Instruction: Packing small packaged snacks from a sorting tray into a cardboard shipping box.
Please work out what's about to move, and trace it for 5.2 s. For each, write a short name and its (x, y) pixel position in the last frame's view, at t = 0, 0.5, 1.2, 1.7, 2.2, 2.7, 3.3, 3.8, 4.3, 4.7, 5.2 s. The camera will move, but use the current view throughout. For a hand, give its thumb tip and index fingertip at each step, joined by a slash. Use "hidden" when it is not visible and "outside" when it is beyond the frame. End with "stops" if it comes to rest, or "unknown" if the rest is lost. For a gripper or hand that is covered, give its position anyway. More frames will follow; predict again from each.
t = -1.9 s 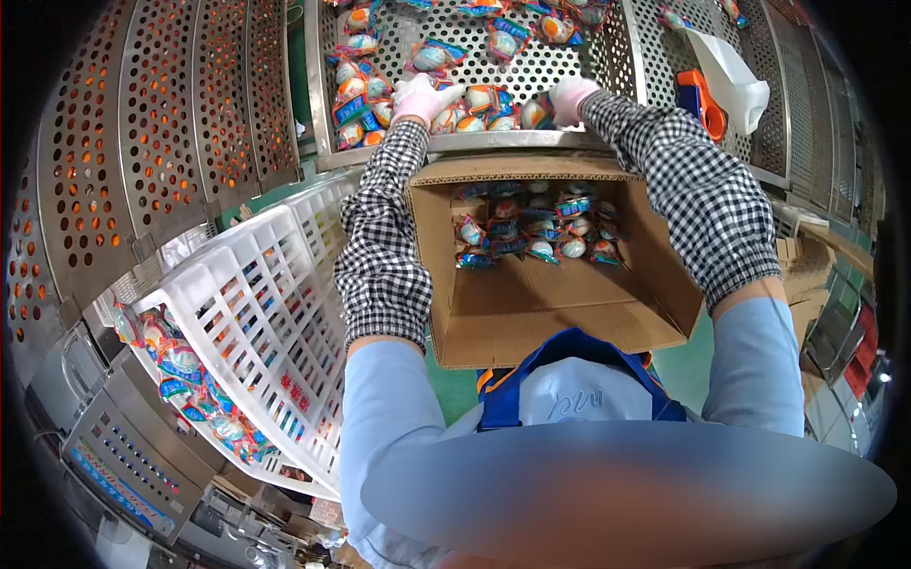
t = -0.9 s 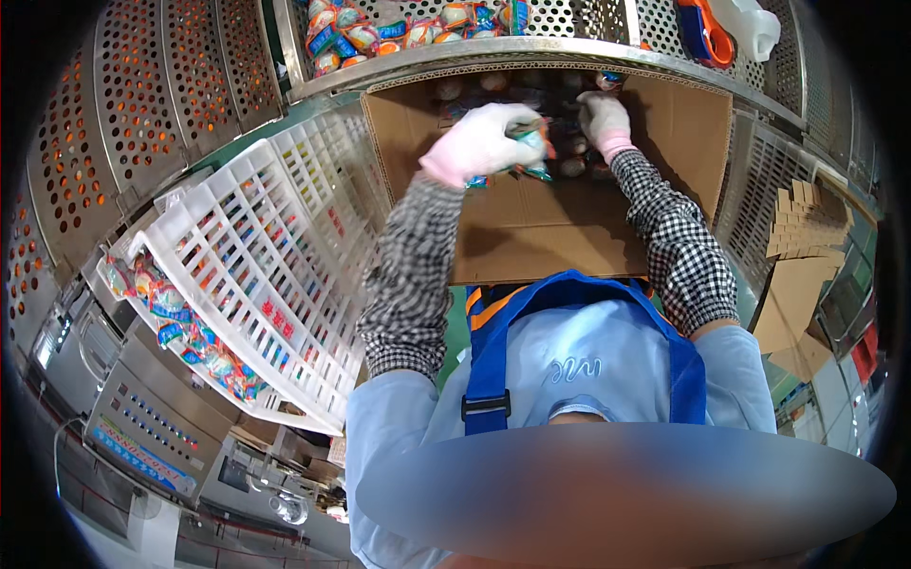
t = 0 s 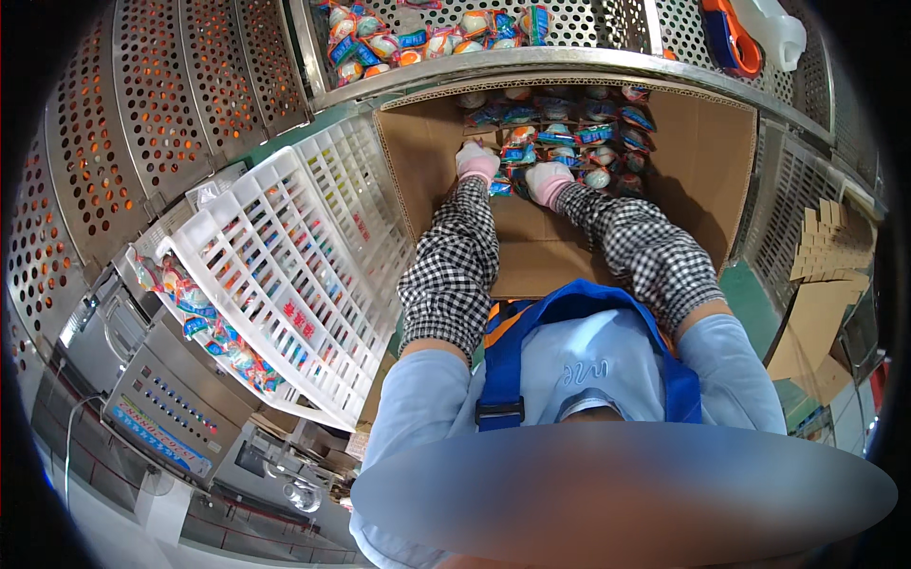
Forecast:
wrapped egg snack packet: hidden (538, 188) (540, 30) (510, 149) (500, 131) hidden hidden hidden hidden hidden hidden
wrapped egg snack packet: hidden hidden hidden hidden hidden (374, 33) (379, 18) (377, 30) (360, 93) (462, 98) hidden
left hand: (488, 152)/(475, 150) (491, 148)/(488, 147) (527, 114)/(538, 87) (448, 30)/(395, 17) (403, 16)/(403, 22) (404, 20)/(407, 22) (425, 21)/(402, 19) (432, 24)/(391, 21) (361, 95)/(372, 71) (483, 96)/(470, 82) (513, 109)/(496, 104)
right hand: (532, 182)/(538, 178) (534, 200)/(531, 189) (565, 38)/(541, 26) (511, 168)/(502, 142) (507, 139)/(497, 131) (487, 106)/(496, 75) (499, 118)/(517, 91) (496, 120)/(491, 115) (530, 121)/(514, 79) (614, 154)/(608, 117) (712, 208)/(745, 185)

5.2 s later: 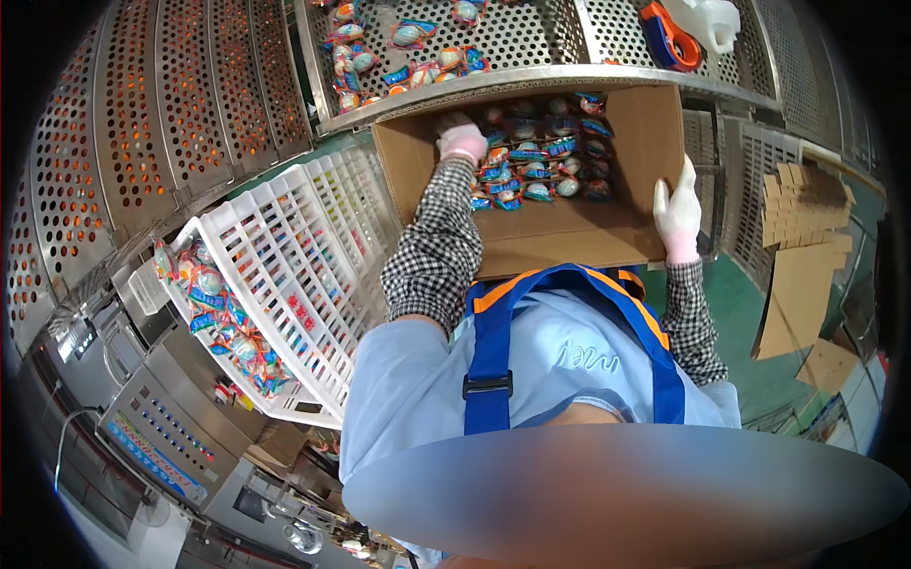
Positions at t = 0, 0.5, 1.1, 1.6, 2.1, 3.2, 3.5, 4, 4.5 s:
flat cardboard sheet: (794, 296) (794, 296) (814, 309) (805, 323) (695, 182) (529, 154) (517, 157) stops
cardboard grid divider: hidden (806, 199) (806, 199) (806, 199) (806, 199) (806, 199) (806, 199) (808, 175) (837, 197)
left hand: (485, 135)/(471, 133) (536, 189)/(533, 164) (517, 173)/(510, 151) (509, 189)/(500, 161) (400, 154)/(387, 133) (508, 178)/(497, 158) (509, 173)/(494, 160) (520, 180)/(508, 169) (705, 168)/(675, 71)
right hand: (663, 184)/(689, 156) (736, 220)/(754, 210) (801, 315)/(803, 313) (794, 328)/(795, 331) (826, 290)/(846, 285) (795, 301)/(802, 294) (806, 262)/(809, 258) (815, 165)/(811, 173) (794, 206)/(810, 202)

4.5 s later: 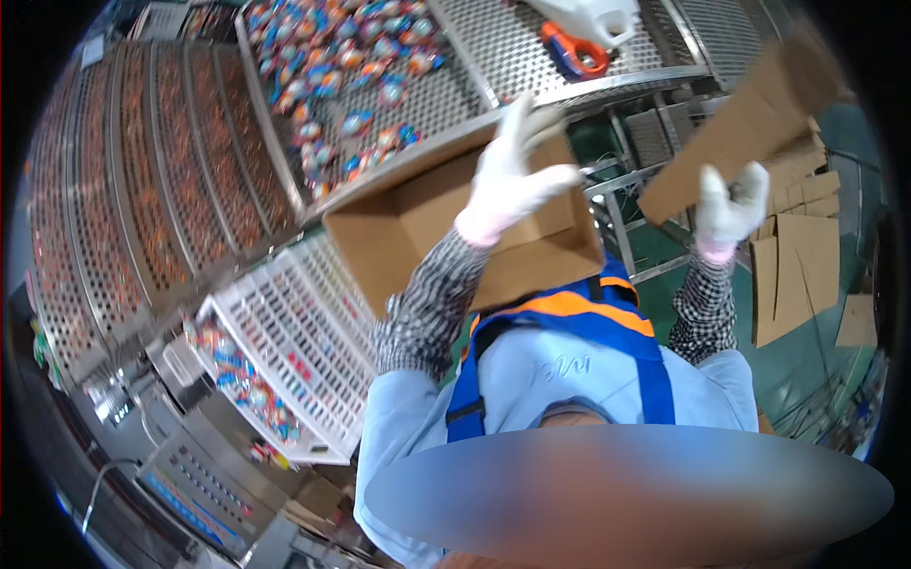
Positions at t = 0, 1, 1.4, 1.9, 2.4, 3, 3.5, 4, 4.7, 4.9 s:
white plastic jug scoop: (591, 17) (591, 17) (593, 13) outside (439, 102) (446, 77) (449, 79) (447, 108) (466, 68) (508, 46)
cardboard grid divider: (740, 128) (495, 202) (477, 212) (365, 241) stops
bunch of wrapped egg snacks: hidden hidden hidden hidden hidden (408, 31) (409, 38) (376, 98) (365, 80) (376, 94)
left hand: (578, 173)/(531, 95) (424, 189)/(390, 191) (497, 219)/(468, 192) (399, 46)/(365, 31) (406, 71)/(414, 78) outside outside (341, 65)/(339, 66) (325, 83)/(298, 71) (287, 105)/(255, 95)
right hand: (708, 167)/(728, 153) (510, 219)/(519, 211) (631, 33)/(631, 35) (489, 11)/(484, 1) (437, 113)/(435, 122) (441, 92)/(445, 90) (451, 87)/(453, 86) (456, 101)/(453, 99) (471, 69)/(462, 65) (490, 28)/(485, 28)

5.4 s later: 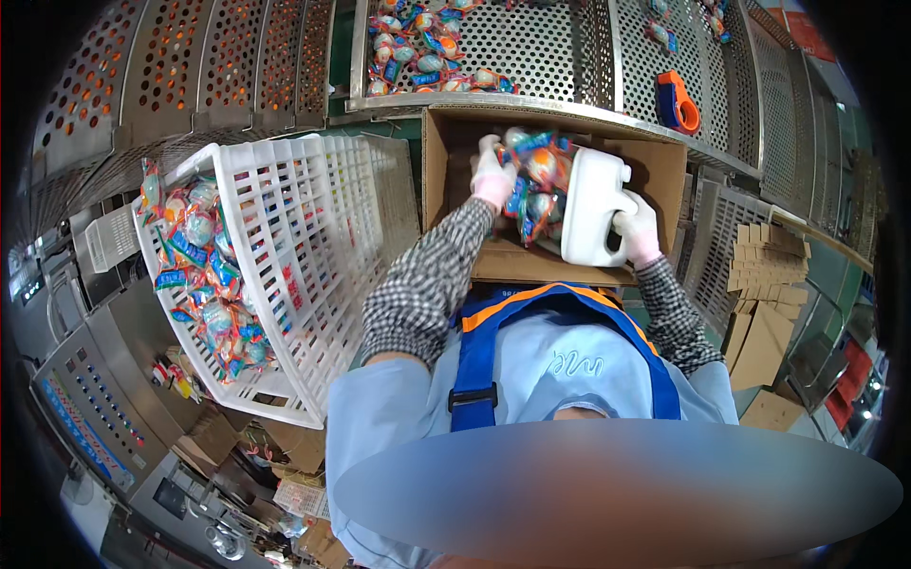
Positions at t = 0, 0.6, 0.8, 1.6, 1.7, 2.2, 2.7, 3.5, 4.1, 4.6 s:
white plastic jug scoop: (592, 206) (656, 67) (526, 59) stops
left hand: (512, 165)/(493, 141) (538, 165)/(509, 129) (516, 160)/(494, 141) (525, 144)/(524, 135) (521, 148)/(515, 135) (522, 166)/(518, 156) (524, 145)/(509, 146) (517, 184)/(513, 179) (522, 175)/(521, 173) (558, 217)/(565, 200)
right hand: (623, 217)/(619, 193) (686, 97)/(688, 83) (645, 85)/(646, 67) (570, 216)/(570, 208) (574, 193)/(576, 187) (576, 167)/(577, 162) (588, 166)/(585, 164) (597, 215)/(608, 198) (570, 208)/(582, 200) (605, 207)/(602, 202)

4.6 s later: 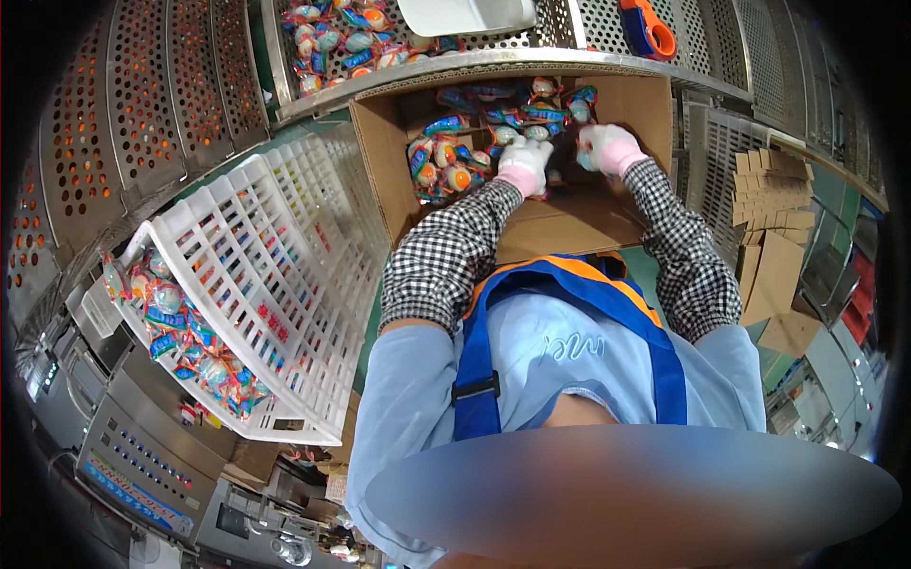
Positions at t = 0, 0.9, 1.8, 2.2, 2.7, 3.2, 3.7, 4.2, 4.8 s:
left hand: (543, 173)/(547, 154) (493, 169)/(495, 152) (515, 143)/(506, 150) (504, 154)/(483, 147) (506, 166)/(499, 157) (514, 157)/(511, 149) (509, 159)/(506, 154) (500, 173)/(493, 168) (513, 163)/(512, 151)
right hand: (592, 157)/(588, 151) (558, 171)/(554, 157) (542, 188)/(541, 181) (552, 195)/(542, 184) (567, 168)/(575, 156) (561, 170)/(561, 150) (552, 164)/(557, 138) (582, 126)/(586, 116) (582, 136)/(586, 117)

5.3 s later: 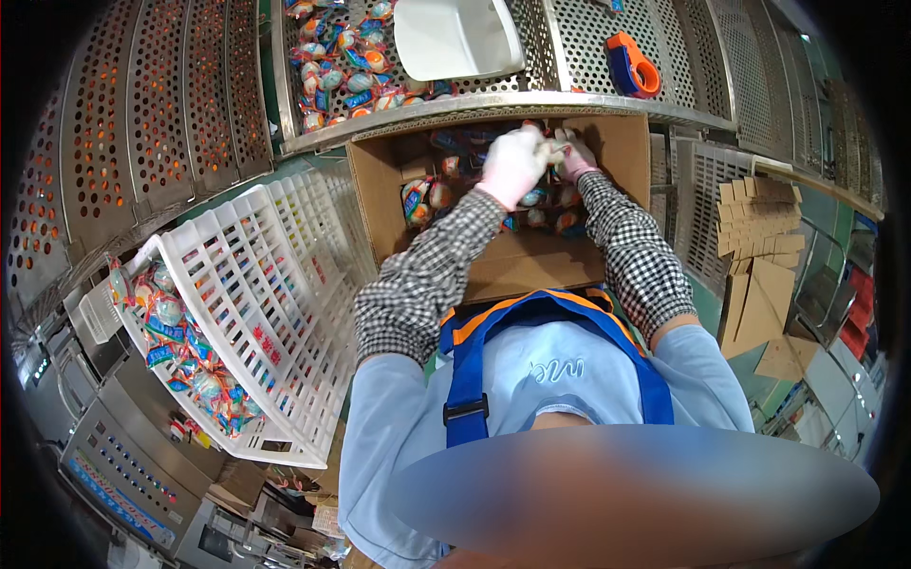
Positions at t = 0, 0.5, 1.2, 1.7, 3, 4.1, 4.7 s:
left hand: (539, 148)/(529, 149) (552, 148)/(547, 138) (463, 228)/(445, 215) (459, 229)/(446, 220) (452, 207)/(441, 202) (419, 198)/(410, 191) (411, 200)/(404, 195)
right hand: (546, 150)/(548, 134) (560, 158)/(558, 152) (562, 193)/(562, 186) (555, 214)/(559, 203) (471, 168)/(477, 161) (456, 170)/(443, 154) (445, 182)/(442, 171)

